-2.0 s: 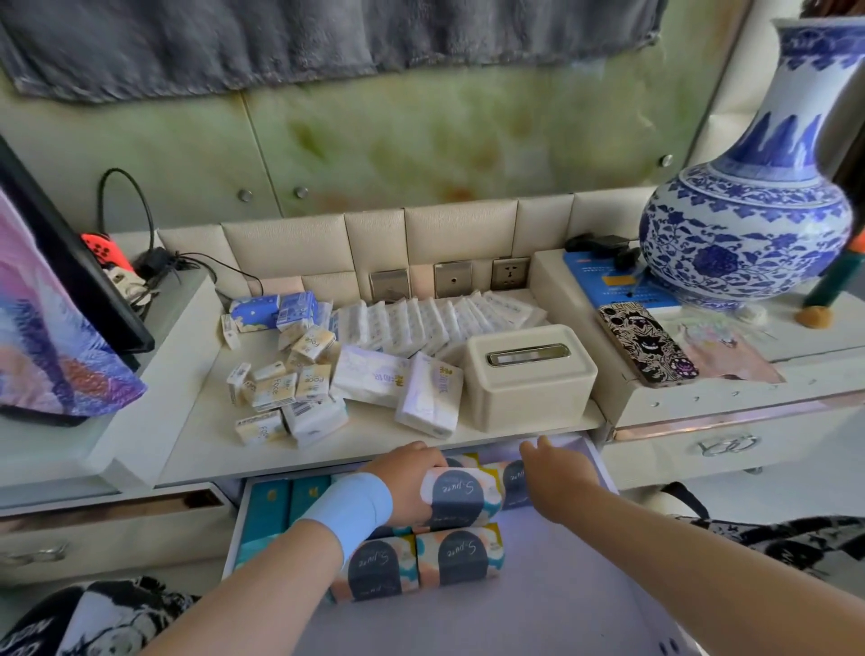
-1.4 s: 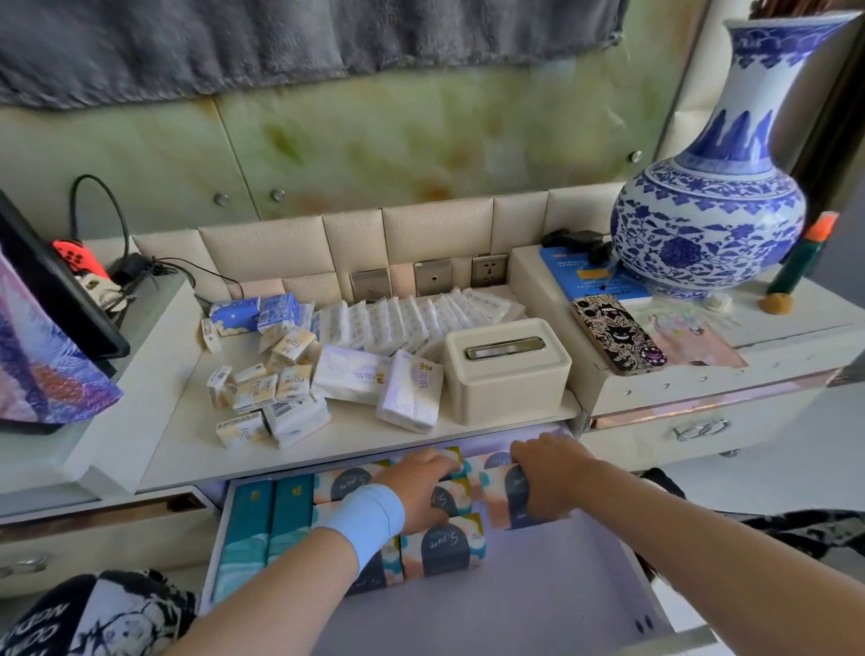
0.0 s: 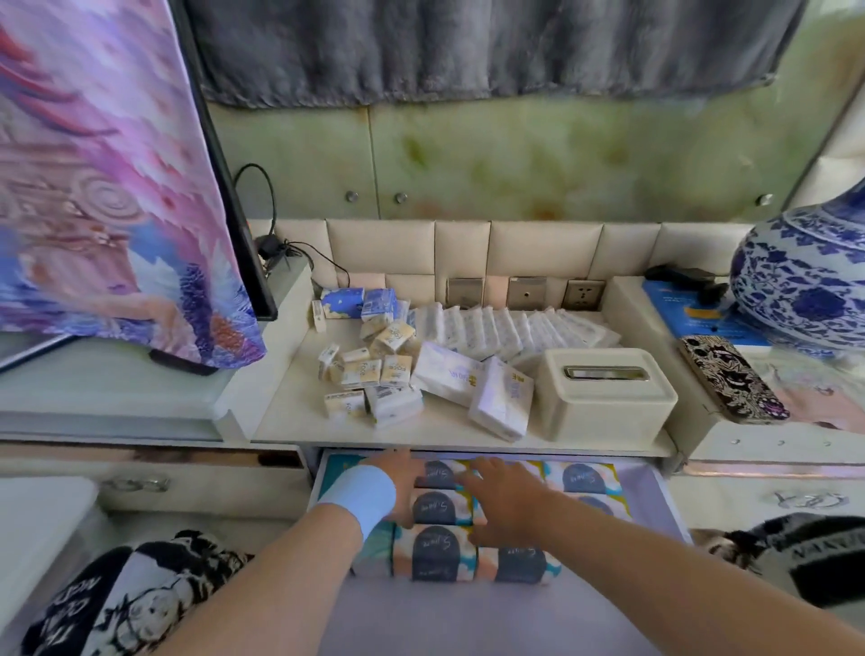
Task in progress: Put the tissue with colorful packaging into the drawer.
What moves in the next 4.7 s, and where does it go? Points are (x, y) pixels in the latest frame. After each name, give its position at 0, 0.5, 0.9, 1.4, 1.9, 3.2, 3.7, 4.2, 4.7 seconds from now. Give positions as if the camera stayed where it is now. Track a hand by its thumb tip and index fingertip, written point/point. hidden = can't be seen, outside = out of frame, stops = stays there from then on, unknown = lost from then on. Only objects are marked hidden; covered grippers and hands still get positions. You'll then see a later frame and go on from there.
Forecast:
colorful tissue pack: (393, 402) (393, 402) (393, 402) (393, 402) (393, 402) (398, 406) (375, 391) (401, 411) (462, 539)
colorful tissue pack: hidden (509, 508) (541, 505) (551, 501) (548, 505) stops
colorful tissue pack: (435, 553) (434, 553) (475, 550) (529, 553) (551, 555) stops
colorful tissue pack: (519, 561) (510, 560) (564, 554) (633, 547) hidden hidden hidden hidden (651, 546)
colorful tissue pack: (435, 473) (433, 474) (466, 471) stops
colorful tissue pack: (435, 507) (432, 508) (469, 504) (480, 500) (467, 504) (476, 504) stops
left hand: (413, 520)/(423, 476) (399, 553)/(420, 485) (449, 541)/(458, 487) (508, 532)/(495, 470) (523, 554)/(531, 495) (391, 431)/(386, 386) (400, 420)/(363, 375) (384, 433)/(384, 395) (435, 572)/(449, 497)
right hand: (470, 533)/(454, 473) (464, 559)/(437, 492) (508, 557)/(482, 480) (532, 548)/(507, 495) (585, 548)/(546, 497) (414, 418)/(417, 397) (407, 404)/(382, 369) (422, 426)/(411, 369) (470, 550)/(461, 512)

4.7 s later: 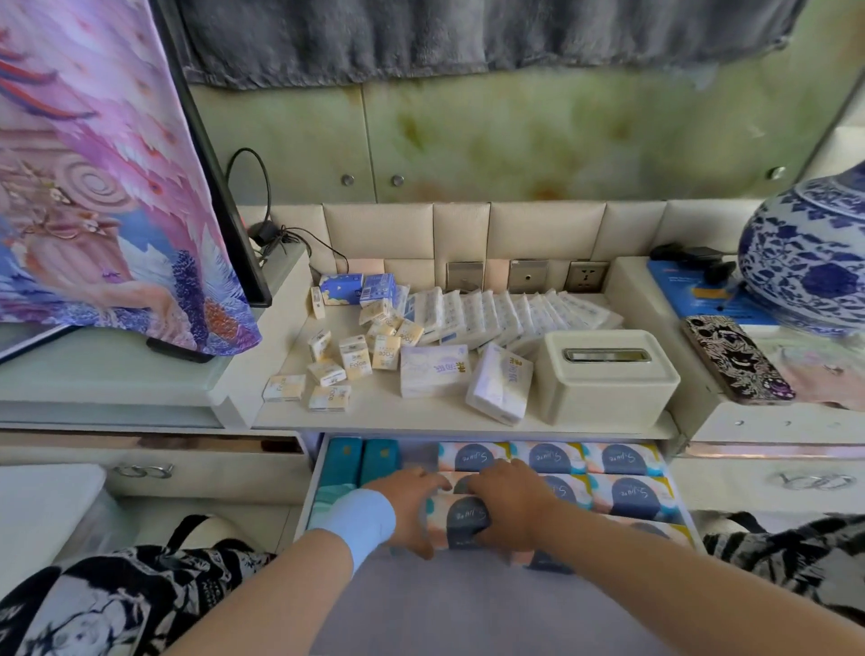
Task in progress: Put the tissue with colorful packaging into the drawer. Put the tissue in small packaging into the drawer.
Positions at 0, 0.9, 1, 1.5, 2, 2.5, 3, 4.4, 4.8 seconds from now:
colorful tissue pack: (462, 522) (477, 534) stops
small cream tissue packet: (284, 388) (284, 388) (284, 388) (284, 388) (284, 388) (284, 388) (295, 384) (381, 492) (405, 472)
left hand: (434, 554)/(449, 481) (467, 530)/(490, 460) (473, 529)/(491, 458) (483, 537)/(493, 458) (478, 542)/(489, 460) (358, 424)/(359, 392) (274, 399)/(290, 355) (372, 502)/(383, 481) (408, 490)/(398, 466)
right hand: (469, 533)/(461, 495) (601, 550)/(564, 470) (590, 562)/(553, 473) (578, 547)/(543, 472) (522, 549)/(510, 477) (406, 411)/(402, 383) (338, 419)/(334, 396) (415, 500)/(418, 490) (402, 496)/(397, 451)

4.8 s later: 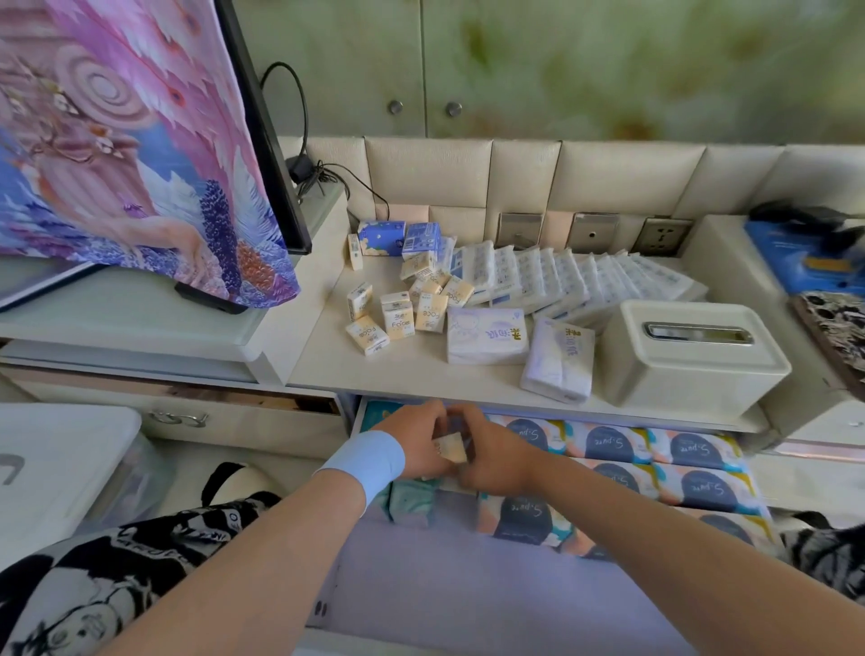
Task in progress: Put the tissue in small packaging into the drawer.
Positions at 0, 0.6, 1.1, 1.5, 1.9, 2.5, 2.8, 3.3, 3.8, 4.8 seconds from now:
small cream tissue packet: (451, 446) (459, 506) (457, 496) (456, 489) (456, 489) (456, 489) (456, 489) (456, 489) (456, 489) hidden
small cream tissue packet: (366, 335) (366, 335) (366, 335) (366, 335) (376, 341) (369, 345) (386, 372) (446, 431) (428, 477) (415, 471)
small cream tissue packet: (397, 314) (397, 314) (397, 314) (397, 314) (397, 314) (398, 325) (426, 386) (515, 443) (495, 449) (542, 465)
left hand: (456, 468)/(444, 440) (414, 512)/(439, 446) (414, 511)/(438, 445) (419, 446)/(429, 414) (353, 359)/(375, 327) (329, 363)/(356, 334) (347, 375)/(373, 353) (439, 447)/(441, 419) (410, 487)/(431, 455) (397, 479)/(418, 454)
right hand: (449, 474)/(444, 424) (469, 517)/(472, 498) (463, 500)/(465, 479) (444, 450)/(455, 453) (424, 343)/(414, 312) (394, 328)/(396, 308) (430, 371)/(425, 364) (525, 439)/(530, 434) (499, 475)/(492, 433) (459, 528)/(454, 497)

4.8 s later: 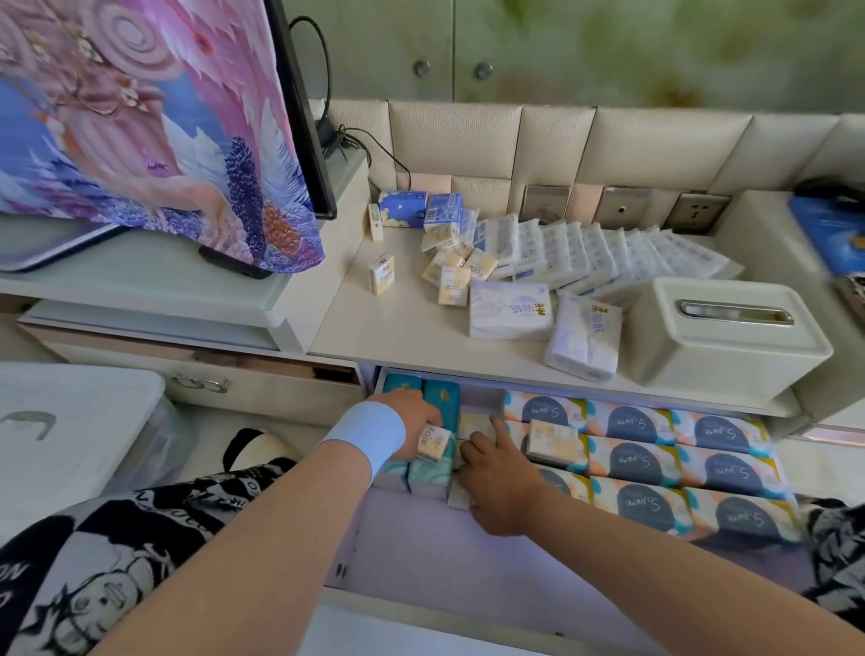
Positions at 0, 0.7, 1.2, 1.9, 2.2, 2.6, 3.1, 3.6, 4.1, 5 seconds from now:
small cream tissue packet: (434, 442) (475, 441) (471, 446) stops
small cream tissue packet: (553, 444) (553, 444) (553, 444) (536, 439) (464, 490) (466, 471) (465, 465) (469, 473) (472, 482) (472, 482)
small cream tissue packet: (383, 275) (383, 275) (383, 275) (383, 275) (383, 275) (383, 275) (383, 275) (383, 275) (383, 275) (384, 299)
left hand: (417, 449)/(437, 426) (475, 459)/(473, 423) (435, 465)/(456, 416) (441, 448)/(464, 420) (437, 455)/(456, 417) (432, 453)/(456, 414) (438, 457)/(457, 416) (437, 462)/(456, 418) (447, 392)/(450, 361) (372, 293)/(382, 272)
right hand: (477, 499)/(472, 469) (476, 459)/(484, 434) (482, 450)/(490, 435) (534, 455)/(529, 424) (464, 503)/(462, 479) (477, 498)/(485, 471) (500, 505)/(494, 471) (483, 481)/(487, 473) (488, 390)/(479, 380) (433, 294)/(426, 261)

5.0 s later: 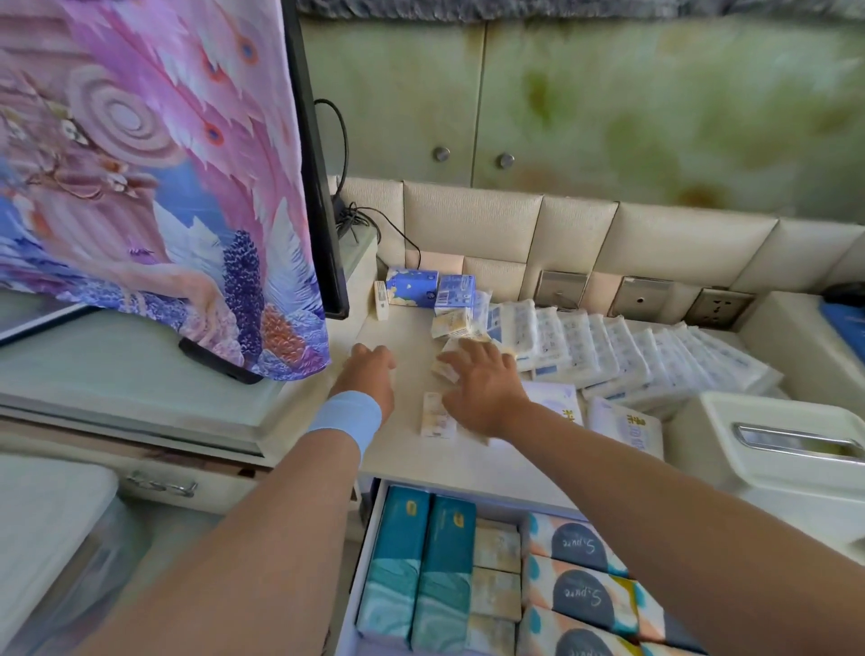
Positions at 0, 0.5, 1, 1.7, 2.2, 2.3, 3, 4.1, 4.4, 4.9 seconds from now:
small cream tissue packet: (390, 396) (389, 409) (380, 440) (448, 596) (443, 594) (443, 592) (446, 592) (493, 614) (497, 614) (505, 614)
small cream tissue packet: (438, 417) (438, 417) (418, 442) (491, 645) (482, 652) (482, 650) (494, 633) stops
small cream tissue packet: (449, 365) (426, 395) hidden hidden hidden hidden (480, 571) (499, 538) stops
left hand: (377, 389)/(389, 364) (368, 435)/(381, 396) (362, 456)/(373, 419) (410, 590)/(450, 561) (412, 601)/(444, 564) (413, 603)/(445, 559) (419, 601)/(449, 554) (464, 618)/(484, 588) (486, 632)/(503, 563) (486, 599)/(500, 540)
right hand: (447, 394)/(439, 353) (459, 403)/(436, 377) (419, 458)/(415, 418) outside/(477, 608) outside/(483, 604) (502, 654)/(488, 609) (497, 604)/(481, 557) (495, 638)/(502, 600) outside/(514, 561) outside/(541, 559)

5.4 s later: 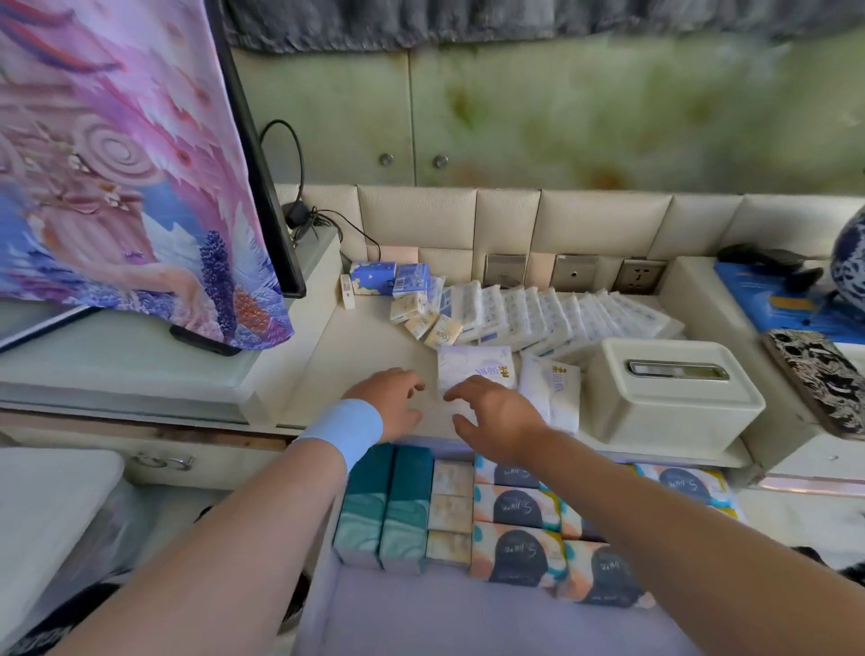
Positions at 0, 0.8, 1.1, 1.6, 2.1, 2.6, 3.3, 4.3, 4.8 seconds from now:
small cream tissue packet: (347, 291) (343, 280) (344, 303) (345, 345) stops
small cream tissue packet: (408, 307) (382, 320) (375, 335) (363, 363) (357, 381) (351, 402) (384, 452) (446, 477) (442, 477)
small cream tissue packet: (443, 333) hidden hidden (396, 349) (372, 382) (413, 436) (439, 537) (448, 536) (448, 536)
small cream tissue packet: (422, 323) (422, 323) (422, 323) (422, 323) (422, 323) (422, 323) (422, 323) (405, 366) (417, 412)
left hand: (417, 407)/(421, 381) (364, 310)/(364, 279) (354, 306)/(351, 293) (324, 338)/(326, 338) (361, 396)/(360, 349) (335, 434)/(347, 394) (365, 462)/(380, 447) (380, 394)/(410, 354) (402, 420)/(418, 392)
right hand: (455, 415)/(446, 393) (388, 339)/(383, 316) (390, 352)/(376, 333) (392, 351)/(401, 328) (374, 398)/(370, 364) (421, 456)/(403, 411) (451, 548)/(447, 520) (457, 486)/(454, 459) (447, 482)/(454, 473)

